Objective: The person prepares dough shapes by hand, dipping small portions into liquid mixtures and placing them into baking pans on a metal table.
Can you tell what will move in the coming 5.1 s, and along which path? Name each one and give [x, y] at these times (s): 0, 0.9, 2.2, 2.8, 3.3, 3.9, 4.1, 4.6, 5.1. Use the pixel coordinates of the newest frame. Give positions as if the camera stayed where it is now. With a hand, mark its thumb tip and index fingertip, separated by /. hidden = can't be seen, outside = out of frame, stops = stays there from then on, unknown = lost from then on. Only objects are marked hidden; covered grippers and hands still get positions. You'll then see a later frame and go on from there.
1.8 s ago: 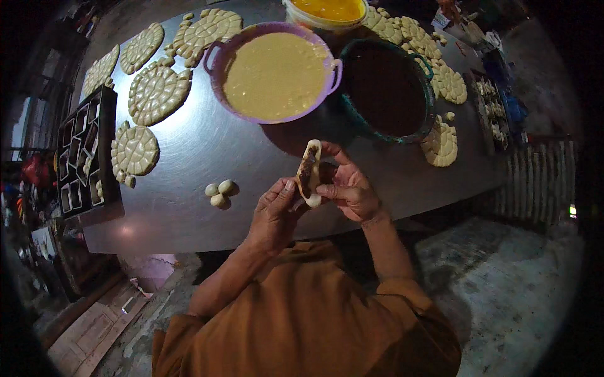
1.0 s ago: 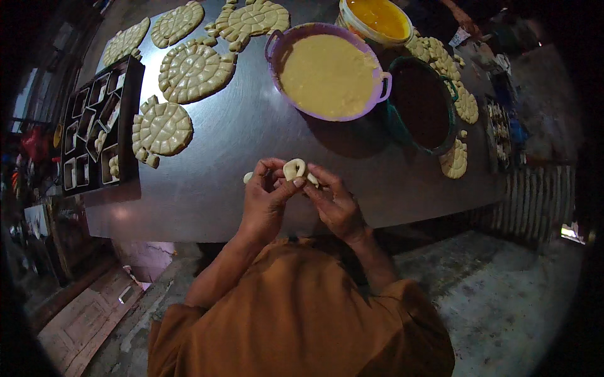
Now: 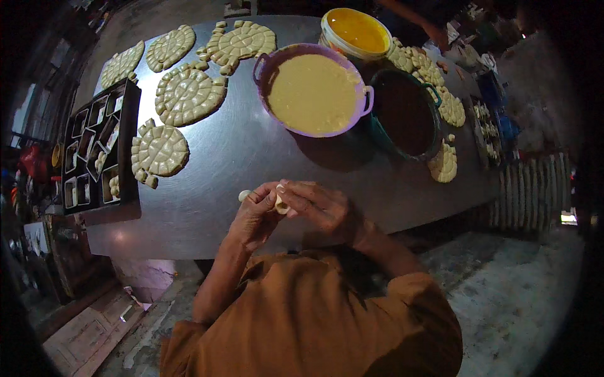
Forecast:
dough piece with chocolate filling: [282, 203] [284, 186] [279, 233] [273, 230] [270, 205] [258, 203] hidden hidden hidden
cluster of small dough balls: [244, 196] [244, 196] [244, 196] [244, 196] [257, 198] [249, 199] [251, 200] [262, 198] [116, 135]
left hand: [273, 191]/[283, 186] [284, 190]/[282, 180] [280, 236]/[283, 235] [277, 230]/[264, 203] [256, 206]/[246, 191] [241, 206]/[226, 190] [194, 215]/[187, 209] [156, 233]/[154, 230] [161, 234]/[158, 230]
right hand: [293, 215]/[282, 194] [294, 189]/[296, 185] [285, 231]/[283, 225] [280, 226]/[278, 212] [276, 204]/[265, 191] [260, 217]/[249, 186] [254, 217]/[244, 189] [263, 200]/[262, 189] [121, 142]/[117, 129]

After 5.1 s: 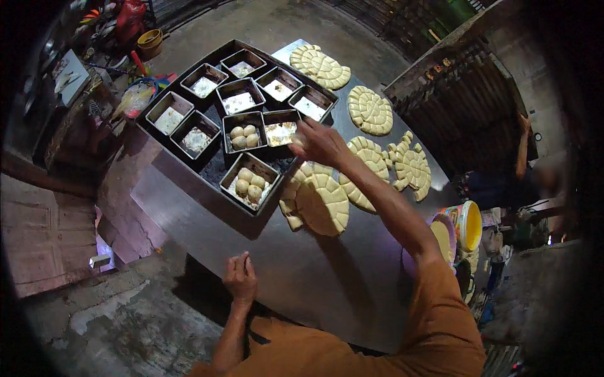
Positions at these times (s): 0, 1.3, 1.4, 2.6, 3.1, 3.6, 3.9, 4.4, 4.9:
dough piece for yellow filling: [294, 221] [304, 275] [329, 305] [473, 284] [476, 252] [468, 237] [470, 232] [463, 238] [466, 240]
left hand: [247, 260]/[246, 254] [256, 256]/[258, 252] [307, 277]/[306, 270] [384, 306]/[382, 303] [350, 294]/[347, 289] [354, 289]/[350, 285] stops
right hand: [294, 151]/[302, 136] [296, 272]/[297, 266] [325, 294]/[320, 291] [469, 288]/[473, 278] [473, 257]/[471, 249] [472, 242]/[465, 236] [472, 238]/[468, 230] [464, 241]/[458, 233] [466, 241]/[461, 234]

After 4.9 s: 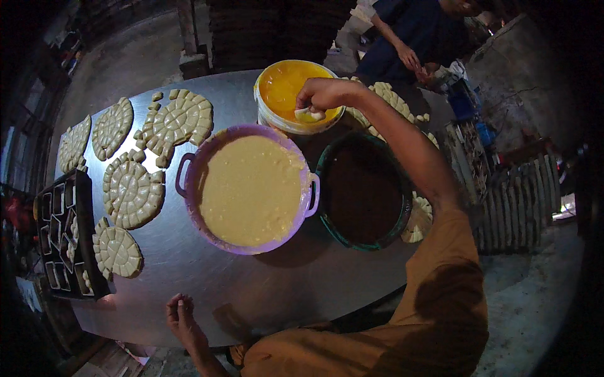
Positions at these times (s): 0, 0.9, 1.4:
dough piece for yellow filling: [309, 114] [253, 295] [224, 307]
left hand: [180, 302]/[180, 297] [235, 303]/[249, 298] [205, 307]/[214, 303]
right hand: [314, 114]/[298, 113] [264, 313]/[259, 260] [242, 318]/[233, 306]

